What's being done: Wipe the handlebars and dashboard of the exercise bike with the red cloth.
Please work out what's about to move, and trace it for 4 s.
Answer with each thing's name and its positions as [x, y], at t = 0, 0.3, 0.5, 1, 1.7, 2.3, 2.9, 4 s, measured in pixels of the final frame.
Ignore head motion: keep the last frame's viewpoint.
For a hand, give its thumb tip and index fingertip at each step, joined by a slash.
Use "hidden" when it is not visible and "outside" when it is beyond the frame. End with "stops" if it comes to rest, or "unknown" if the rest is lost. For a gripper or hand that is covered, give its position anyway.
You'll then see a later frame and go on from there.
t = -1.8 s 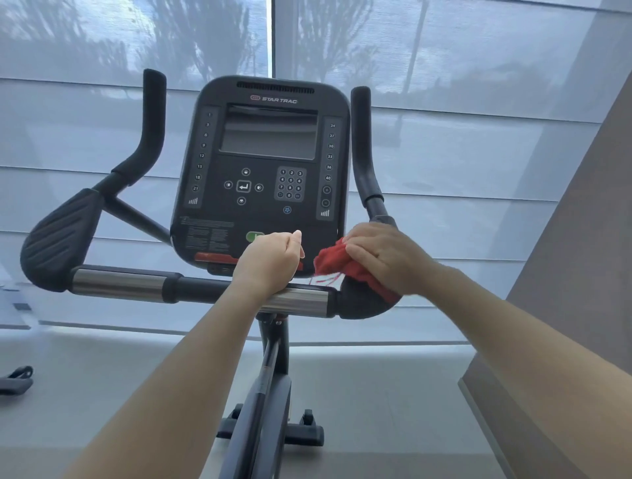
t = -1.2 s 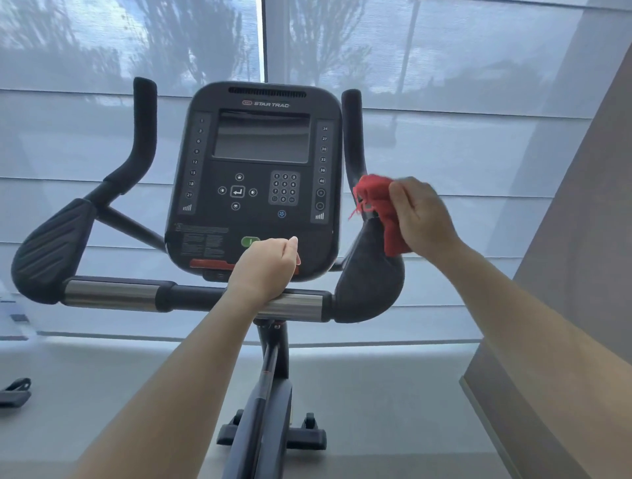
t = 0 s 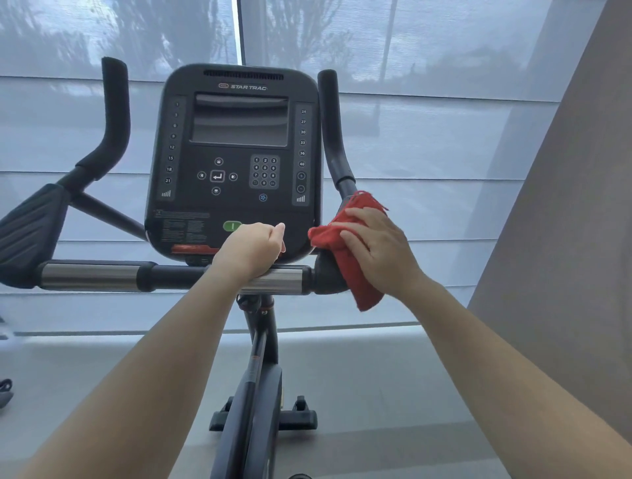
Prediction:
red cloth: [351, 249] [344, 247] [344, 241] [355, 233] [368, 235] [374, 249] [358, 246] [363, 236]
left hand: [279, 222]/[283, 253] [277, 220]/[281, 250] [276, 220]/[281, 250] [281, 212]/[286, 222] [385, 208]/[368, 187] [381, 220]/[359, 202] [305, 218]/[295, 218] [294, 225]/[294, 238]
right hand: [344, 228]/[331, 224] [331, 253]/[318, 244] [334, 216]/[325, 215] [379, 195]/[365, 188] [384, 181]/[374, 174] [384, 187]/[372, 180] [355, 204]/[338, 199] [361, 216]/[359, 201]

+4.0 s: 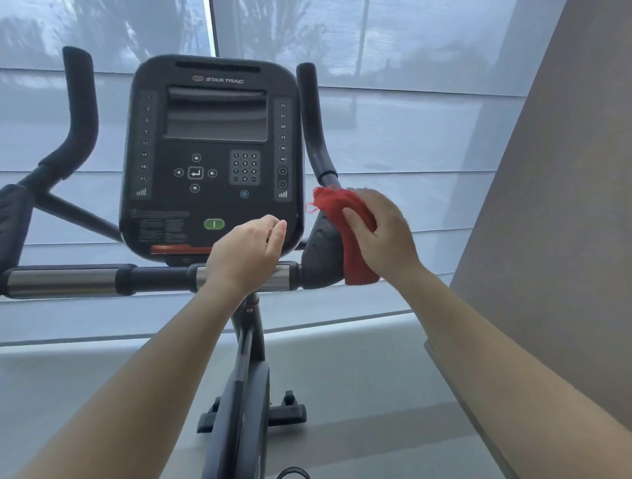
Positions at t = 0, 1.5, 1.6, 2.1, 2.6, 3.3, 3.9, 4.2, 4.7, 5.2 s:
red cloth: [348, 229] [327, 265] [341, 254] [319, 206] [326, 228] [324, 227] [346, 212] [336, 236] [331, 276] [339, 281]
left hand: [279, 221]/[279, 234] [251, 223]/[249, 234] [252, 223]/[250, 234] stops
right hand: [345, 210]/[343, 195] [326, 253]/[327, 236] [346, 236]/[347, 217] [318, 208]/[318, 189] [315, 240]/[316, 208] [316, 240]/[316, 209] [337, 216]/[339, 198] [324, 249]/[329, 223] [324, 270]/[346, 245] [330, 276]/[363, 258]

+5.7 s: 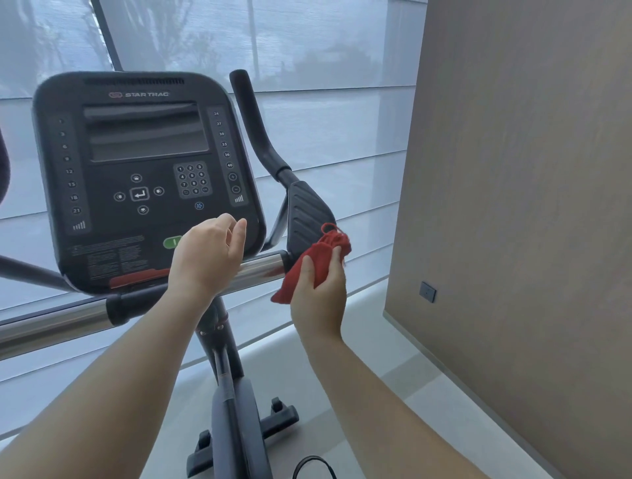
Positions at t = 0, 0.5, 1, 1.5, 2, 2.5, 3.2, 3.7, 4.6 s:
red cloth: [315, 261] [308, 210] [308, 214] [306, 206] [303, 163] [255, 99] [263, 134] [274, 155] [267, 91]
left hand: [238, 219]/[231, 237] [237, 218]/[231, 237] [241, 226]/[239, 238] [251, 239]/[244, 257] [253, 195]/[251, 204] [231, 155]/[225, 152] [233, 192]/[217, 167] [235, 190]/[217, 169] [238, 190]/[219, 169]
right hand: [307, 254]/[333, 239] [307, 230]/[300, 211] [306, 219]/[291, 204] [304, 208]/[290, 196] [297, 159]/[284, 149] [254, 105]/[249, 75] [264, 137]/[256, 117] [273, 158]/[261, 151] [265, 91]/[257, 73]

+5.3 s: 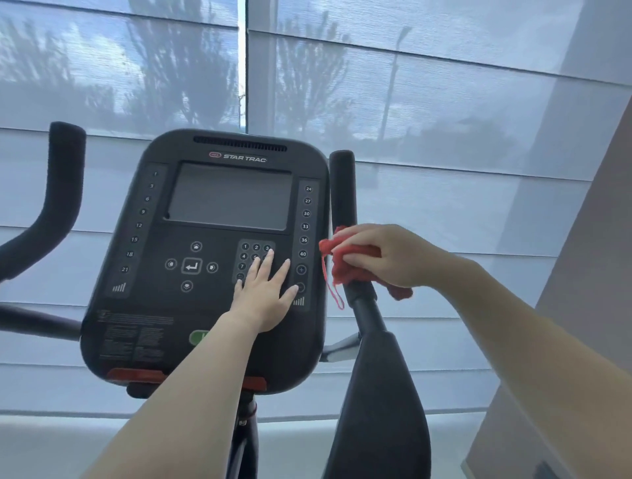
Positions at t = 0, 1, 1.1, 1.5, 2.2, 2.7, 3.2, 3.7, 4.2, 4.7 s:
red cloth: [354, 260] [388, 297] [400, 281] [369, 171] [358, 188] [358, 209] [366, 225] [362, 233] [365, 268] [410, 321]
left hand: [294, 283]/[287, 257] [305, 268]/[297, 247] [313, 252]/[307, 231] [330, 147]/[335, 116] [342, 158]/[348, 149] [342, 155]/[348, 149] [344, 159]/[348, 148] [344, 160]/[347, 149] [344, 161]/[347, 149] [320, 224]/[325, 201]
right hand: [344, 257]/[332, 261] [379, 287]/[366, 272] [397, 259]/[386, 252] [372, 150]/[366, 141] [361, 190]/[352, 156] [356, 205]/[355, 174] [362, 212]/[358, 180] [360, 227]/[357, 195] [363, 258]/[355, 237] [390, 286]/[383, 259]

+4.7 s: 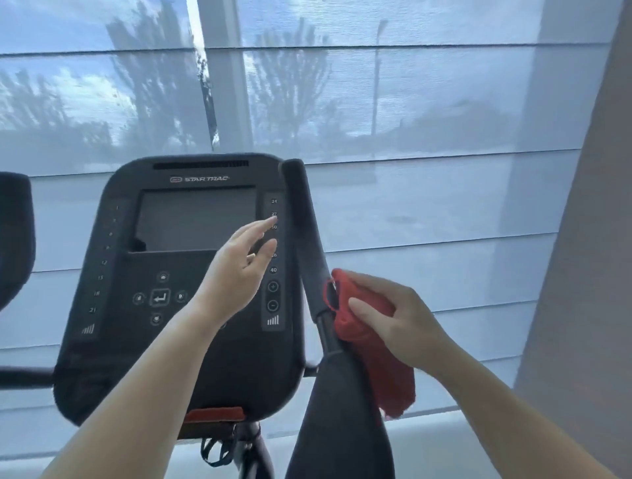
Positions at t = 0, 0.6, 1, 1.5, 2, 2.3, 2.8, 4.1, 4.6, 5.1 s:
red cloth: [370, 336] [327, 309] [319, 334] [322, 322] [259, 199] [285, 197] [294, 226] [305, 263] [314, 298] [303, 363]
left hand: [272, 241]/[276, 215] [269, 256]/[281, 234] [319, 294]/[333, 278] [318, 303]/[323, 292] [236, 177]/[231, 169] [269, 157]/[285, 166] [293, 197]/[290, 195] [298, 258]/[292, 229] [312, 291]/[308, 260] [304, 339]/[314, 307]
right hand: [348, 299]/[336, 271] [339, 284]/[314, 253] [332, 300]/[321, 268] [341, 253]/[336, 238] [302, 172]/[289, 158] [309, 163]/[292, 155] [314, 159]/[291, 154] [311, 158]/[292, 155] [310, 173]/[295, 166] [368, 274]/[340, 276]

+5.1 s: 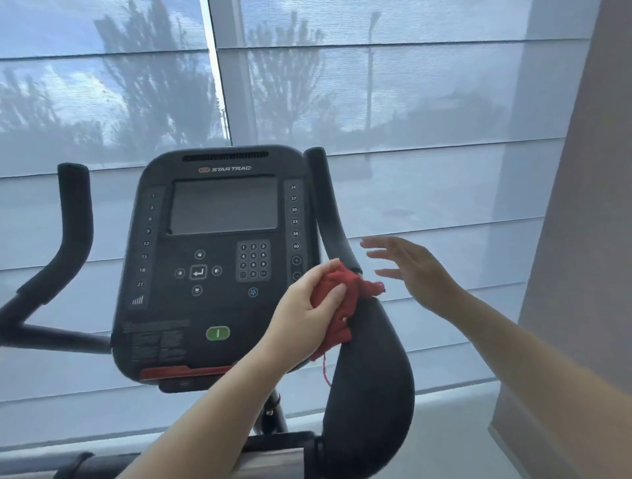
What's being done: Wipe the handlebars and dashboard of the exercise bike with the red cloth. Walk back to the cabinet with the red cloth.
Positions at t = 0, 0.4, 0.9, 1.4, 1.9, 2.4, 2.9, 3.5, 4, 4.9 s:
red cloth: [340, 304] [372, 272] outside outside hidden hidden hidden hidden hidden hidden
left hand: [340, 286]/[346, 262] [374, 247]/[368, 227] outside outside unknown
right hand: [386, 238]/[362, 242] [438, 278]/[418, 276] outside unknown

